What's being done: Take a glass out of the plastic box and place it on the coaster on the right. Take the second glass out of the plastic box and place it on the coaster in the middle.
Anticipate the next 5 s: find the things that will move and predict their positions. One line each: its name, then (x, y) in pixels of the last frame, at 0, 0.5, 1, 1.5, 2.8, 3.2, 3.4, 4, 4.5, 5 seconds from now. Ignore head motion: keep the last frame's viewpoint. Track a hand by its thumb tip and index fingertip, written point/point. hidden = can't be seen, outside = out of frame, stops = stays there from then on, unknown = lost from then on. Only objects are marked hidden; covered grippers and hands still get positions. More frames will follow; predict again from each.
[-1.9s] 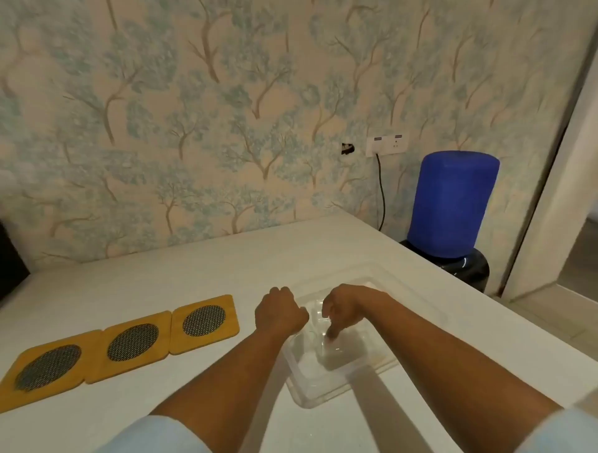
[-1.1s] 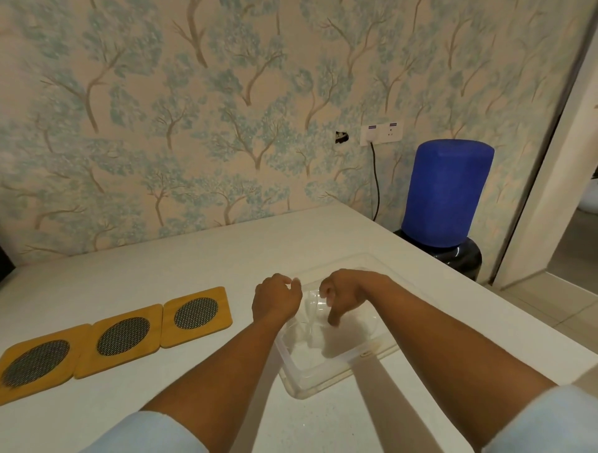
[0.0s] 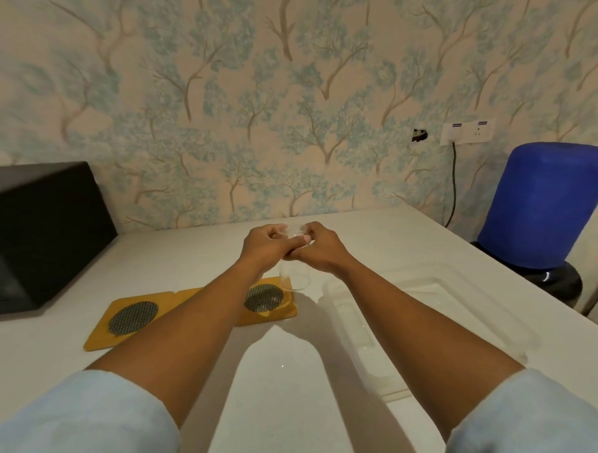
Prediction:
clear drinking glass: (295, 262) (267, 272) (262, 276) stops
clear drinking glass: (388, 304) (388, 304) (388, 304) (388, 304) (369, 317) (359, 283) (343, 270) (241, 278) (196, 284) (190, 280)
left hand: (309, 235)/(289, 228) (279, 258)/(264, 241) (270, 268)/(255, 250) (271, 240)/(265, 229) (368, 329)/(342, 275) (369, 306)/(342, 240) (358, 299)/(329, 229) (243, 234)/(235, 227) (212, 263)/(200, 253) (203, 271)/(189, 253)
right hand: (283, 256)/(299, 234) (260, 272)/(279, 252) (253, 281)/(271, 259) (282, 273)/(300, 253) (341, 298)/(352, 291) (332, 267)/(348, 272) (317, 257)/(337, 257) (224, 258)/(254, 235) (188, 281)/(209, 250) (184, 285)/(203, 261)

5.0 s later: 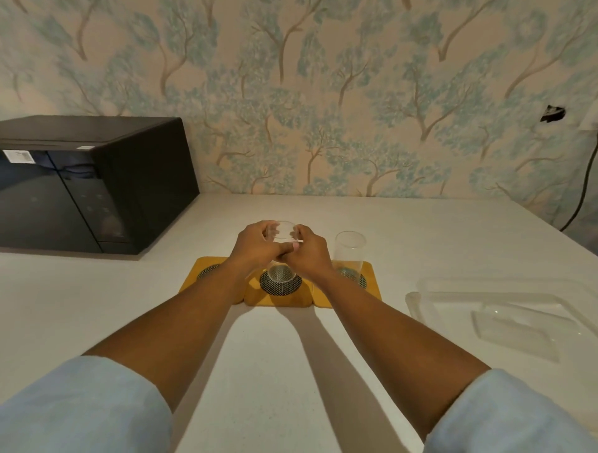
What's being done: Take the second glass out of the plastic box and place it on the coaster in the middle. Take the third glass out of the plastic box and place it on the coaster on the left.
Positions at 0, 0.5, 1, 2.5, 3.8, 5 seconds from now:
clear drinking glass: (522, 332) (522, 332) (522, 332) (514, 313) (409, 257) (208, 254)
left hand: (295, 246)/(278, 224) (294, 254)/(275, 233) (294, 227)/(269, 209) (510, 338)/(501, 296) (419, 225)/(400, 229) (224, 241)/(212, 219)
right hand: (274, 257)/(292, 234) (274, 267)/(292, 244) (275, 252)/(304, 229) (506, 331)/(510, 292) (391, 255)/(405, 240) (198, 258)/(221, 241)

